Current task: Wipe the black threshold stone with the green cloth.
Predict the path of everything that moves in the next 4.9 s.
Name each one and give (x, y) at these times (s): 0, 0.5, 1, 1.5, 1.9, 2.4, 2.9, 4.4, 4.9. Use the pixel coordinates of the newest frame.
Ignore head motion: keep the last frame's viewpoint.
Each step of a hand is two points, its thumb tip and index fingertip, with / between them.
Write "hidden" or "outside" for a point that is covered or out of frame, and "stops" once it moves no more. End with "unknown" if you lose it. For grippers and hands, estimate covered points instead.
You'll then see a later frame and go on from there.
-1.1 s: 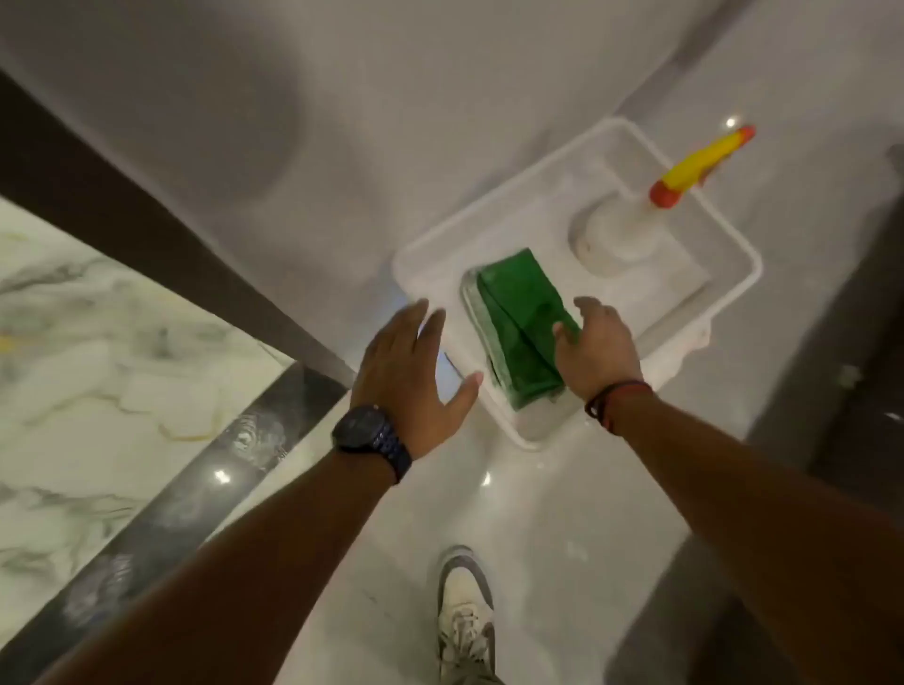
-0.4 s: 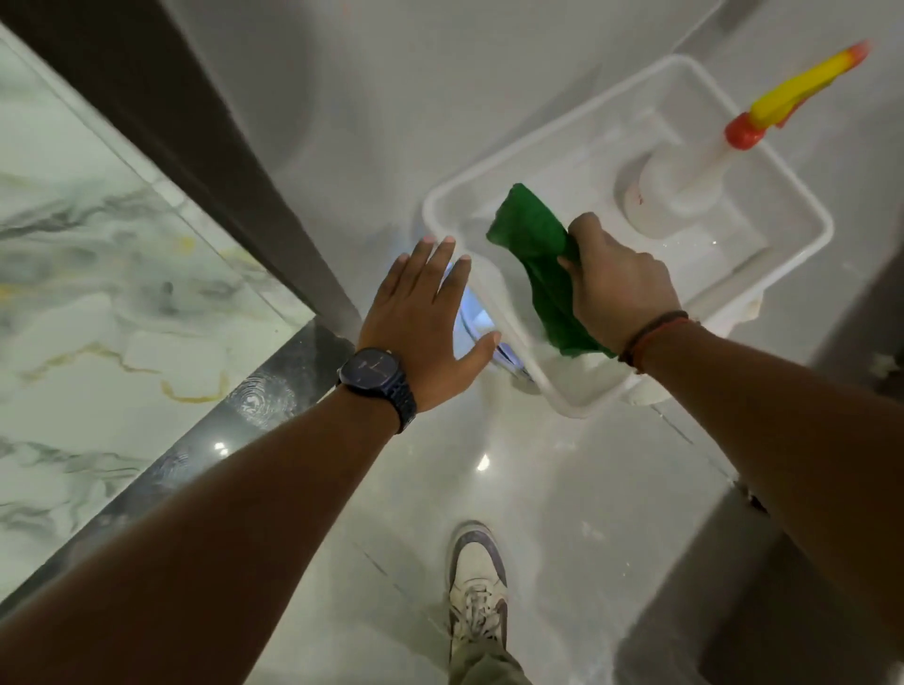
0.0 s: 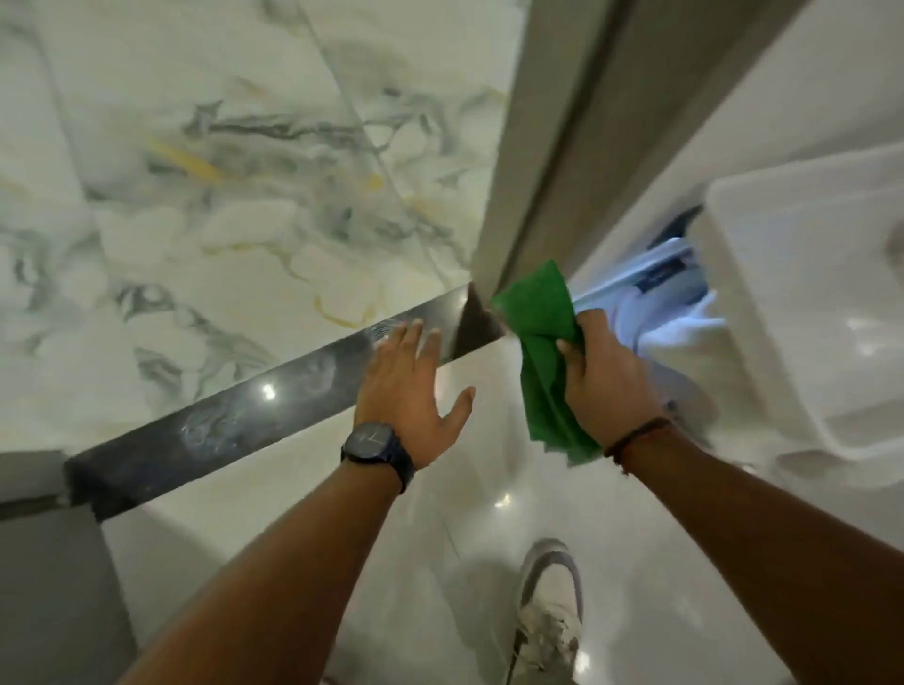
green cloth: (548, 360) (435, 363) (449, 341) (366, 380) (416, 376) (379, 364) (373, 394) (247, 411) (279, 409)
left hand: (470, 387)/(434, 329) (315, 433)/(273, 408) (287, 439)/(239, 428) (285, 440)/(239, 427) (281, 446)/(234, 434) (278, 448)/(223, 441) (262, 466)/(202, 463) (199, 503)/(143, 511) (187, 508)/(132, 518)
right hand: (564, 339)/(573, 340) (425, 349)/(444, 322) (417, 332)/(426, 303) (334, 389)/(319, 365) (396, 382)/(381, 362) (348, 359)/(345, 332) (360, 409)/(340, 393) (226, 426)/(198, 401) (260, 421)/(238, 402)

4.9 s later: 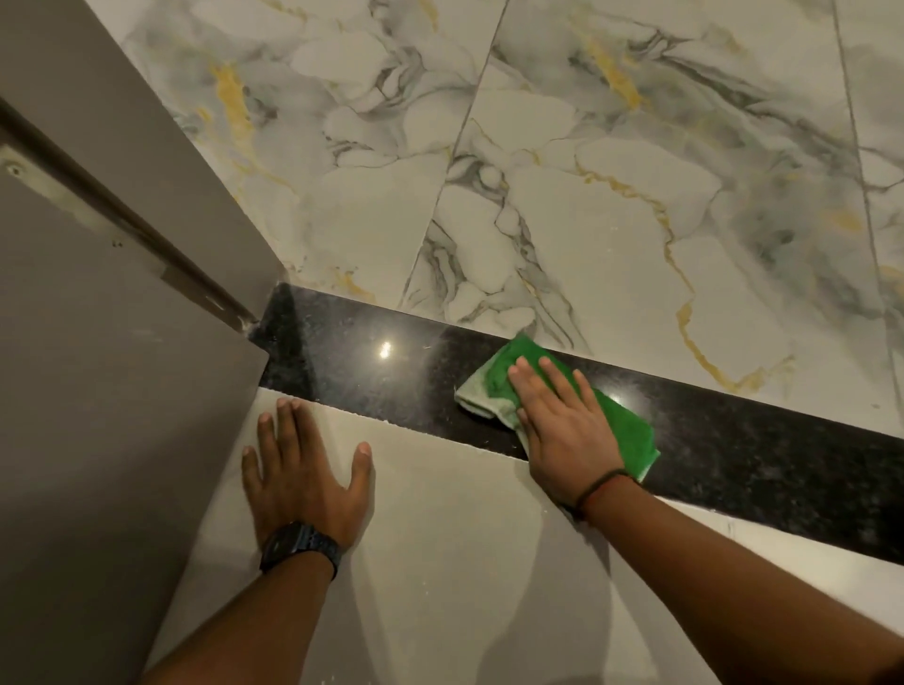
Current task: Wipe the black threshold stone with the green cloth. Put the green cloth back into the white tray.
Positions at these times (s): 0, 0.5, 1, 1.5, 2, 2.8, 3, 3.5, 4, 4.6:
green cloth: (559, 417) (435, 405) (422, 351) (449, 380) (490, 413) (901, 531) (843, 553) (785, 568) outside hidden
left hand: (360, 451)/(295, 407) (353, 453)/(290, 408) (360, 451)/(290, 403) (355, 453)/(287, 405) (355, 450)/(289, 409) (560, 517)/(493, 449) (582, 534)/(517, 460) (712, 619)/(677, 507) outside unknown
right hand: (525, 413)/(516, 367) (409, 429)/(382, 389) (375, 340)/(373, 303) (425, 392)/(403, 360) (467, 440)/(443, 404) (866, 525)/(856, 477) (801, 555)/(791, 502) (819, 549)/(841, 548) unknown

